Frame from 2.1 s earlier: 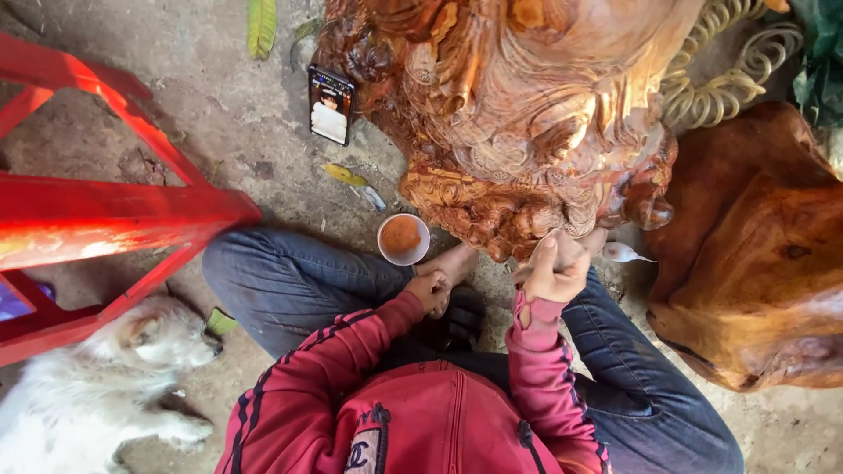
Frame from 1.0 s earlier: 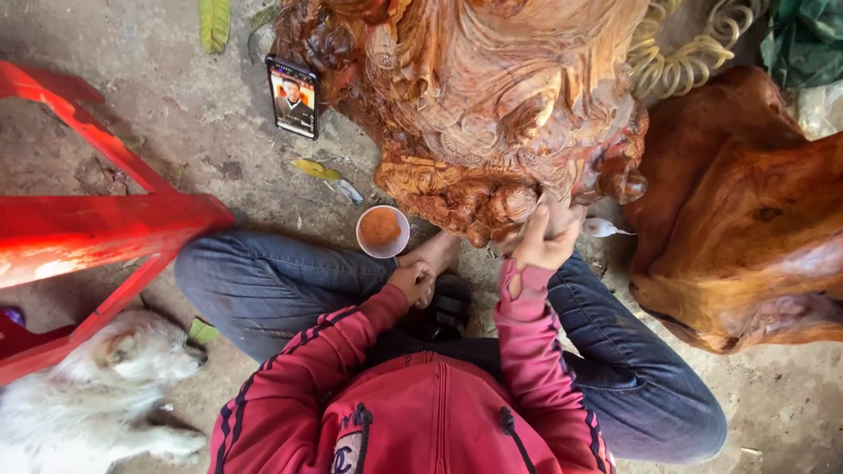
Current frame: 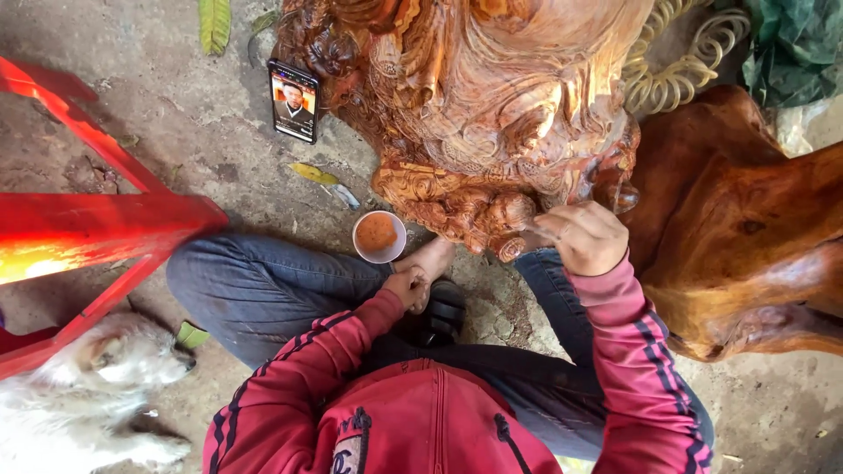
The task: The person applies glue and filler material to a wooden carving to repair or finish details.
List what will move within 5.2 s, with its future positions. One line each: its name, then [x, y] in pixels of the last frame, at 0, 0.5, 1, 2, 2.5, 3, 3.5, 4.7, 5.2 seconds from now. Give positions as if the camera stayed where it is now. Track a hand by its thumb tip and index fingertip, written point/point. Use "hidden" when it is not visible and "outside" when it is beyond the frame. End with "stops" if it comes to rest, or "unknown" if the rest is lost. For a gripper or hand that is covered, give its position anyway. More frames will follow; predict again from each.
small folded whitish sandpaper: [532, 232] [536, 243] [508, 242] [521, 233] [514, 234] [517, 240] [530, 233] [501, 242] [526, 231]
right hand: [543, 223]/[538, 222] [541, 235]/[531, 223] [515, 232]/[503, 221] [521, 225]/[514, 212] [513, 240]/[506, 215] [518, 243]/[509, 222] [534, 225]/[522, 214] [513, 235]/[496, 219] [527, 224]/[518, 210]

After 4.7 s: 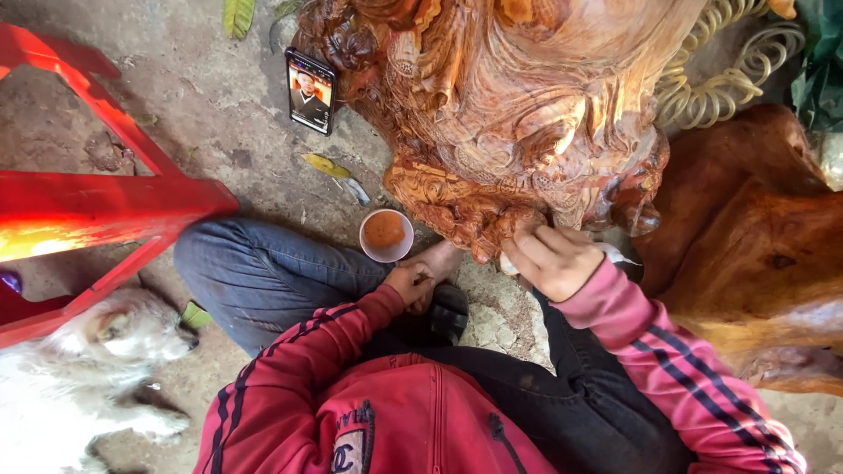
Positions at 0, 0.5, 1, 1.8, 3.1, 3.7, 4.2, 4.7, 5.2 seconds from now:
small folded whitish sandpaper: [508, 263] [536, 257] [513, 260] [546, 269] [486, 219] [490, 225] [477, 219] [496, 197] [483, 218]
left hand: [433, 284]/[432, 281] [434, 284]/[432, 280] [432, 284]/[429, 282] [476, 307]/[478, 301] [504, 221]/[494, 221] [508, 226]/[497, 227] [493, 221]/[488, 220] [516, 200]/[508, 201] [497, 215]/[494, 213]
right hand: [522, 257]/[506, 238] [538, 250]/[529, 233] [516, 257]/[511, 238] [540, 263]/[540, 250] [611, 266]/[620, 235] [601, 261]/[604, 233] [601, 260]/[605, 235] [596, 254]/[594, 235] [590, 255]/[587, 238]

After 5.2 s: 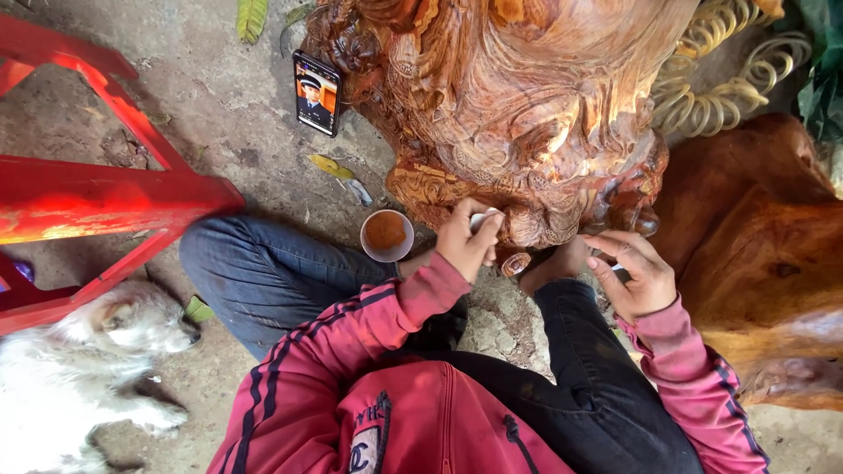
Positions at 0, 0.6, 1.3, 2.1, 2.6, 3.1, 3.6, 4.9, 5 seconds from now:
small folded whitish sandpaper: [483, 220] [491, 219] [487, 237] [489, 217] [492, 216] [491, 218] [491, 217] [490, 222] [492, 228]
left hand: [497, 217]/[494, 215] [505, 216]/[504, 215] [501, 235]/[499, 233] [505, 215]/[498, 215] [508, 216]/[503, 212] [505, 215]/[500, 215] [507, 215]/[502, 215] [508, 226]/[495, 227] [510, 229]/[500, 229]
right hand: [587, 256]/[585, 240] [588, 255]/[584, 242] [587, 255]/[581, 242] [588, 254]/[581, 241] [587, 253]/[581, 241] [585, 255]/[577, 240] [583, 255]/[574, 242] [619, 337]/[603, 316] [600, 257]/[564, 248]

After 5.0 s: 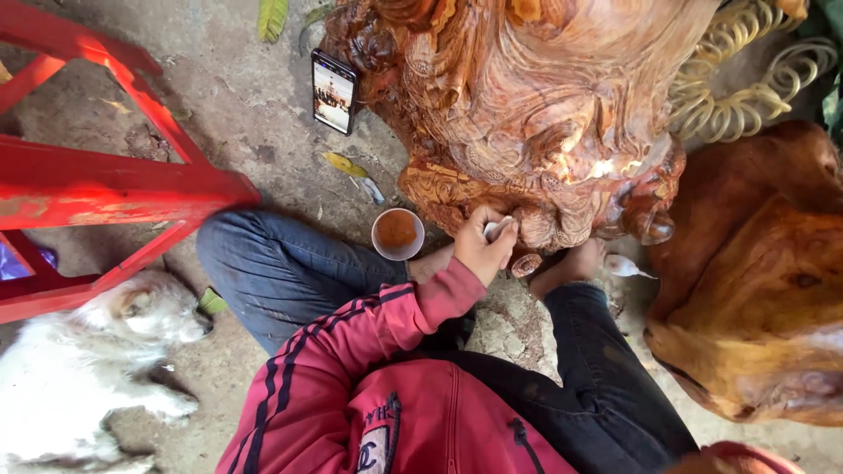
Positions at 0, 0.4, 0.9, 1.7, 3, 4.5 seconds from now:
right hand: [604, 256]/[568, 247] [571, 220]/[545, 213] [581, 221]/[553, 213] [560, 210]/[555, 210] [575, 211]/[548, 211] [560, 202]/[555, 208]

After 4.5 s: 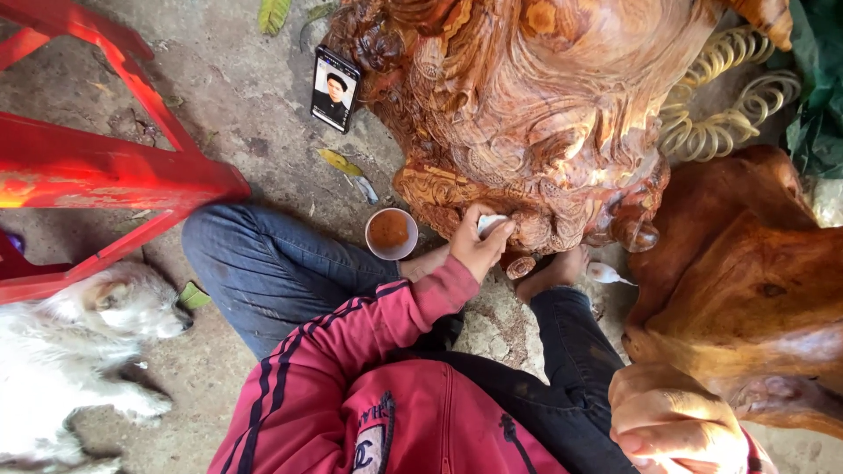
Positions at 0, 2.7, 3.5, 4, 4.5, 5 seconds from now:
small folded whitish sandpaper: [490, 224] [595, 352] [523, 263] [538, 263] [551, 263] [541, 261]
left hand: [508, 222]/[499, 219] [603, 359]/[605, 359] [540, 266]/[533, 260] [548, 262]/[535, 258] [566, 262]/[552, 257] [553, 263]/[534, 254]
right hand: [560, 209]/[553, 215] [649, 452]/[651, 433] [664, 380]/[667, 368] [671, 388]/[672, 378] [667, 383]/[661, 377] [651, 368]/[645, 364]

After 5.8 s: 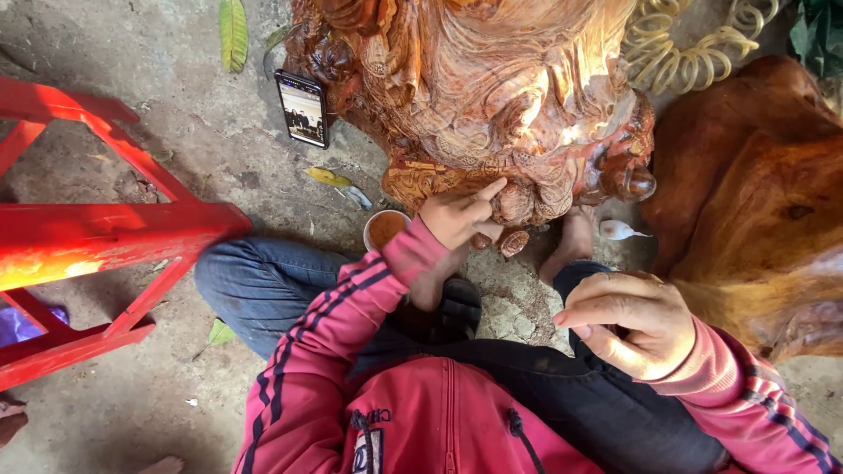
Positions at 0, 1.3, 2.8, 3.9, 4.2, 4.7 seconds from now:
small folded whitish sandpaper: [489, 230] [479, 219] hidden [518, 237] [524, 244] [513, 246]
left hand: [497, 219]/[466, 215] [498, 230]/[473, 218] [504, 284]/[522, 263] [441, 277]/[438, 261] stops
right hand: [576, 326]/[564, 323] [576, 309]/[566, 303] [514, 272]/[515, 249] [516, 230]/[515, 226] [521, 232]/[520, 225] [511, 233]/[508, 228]

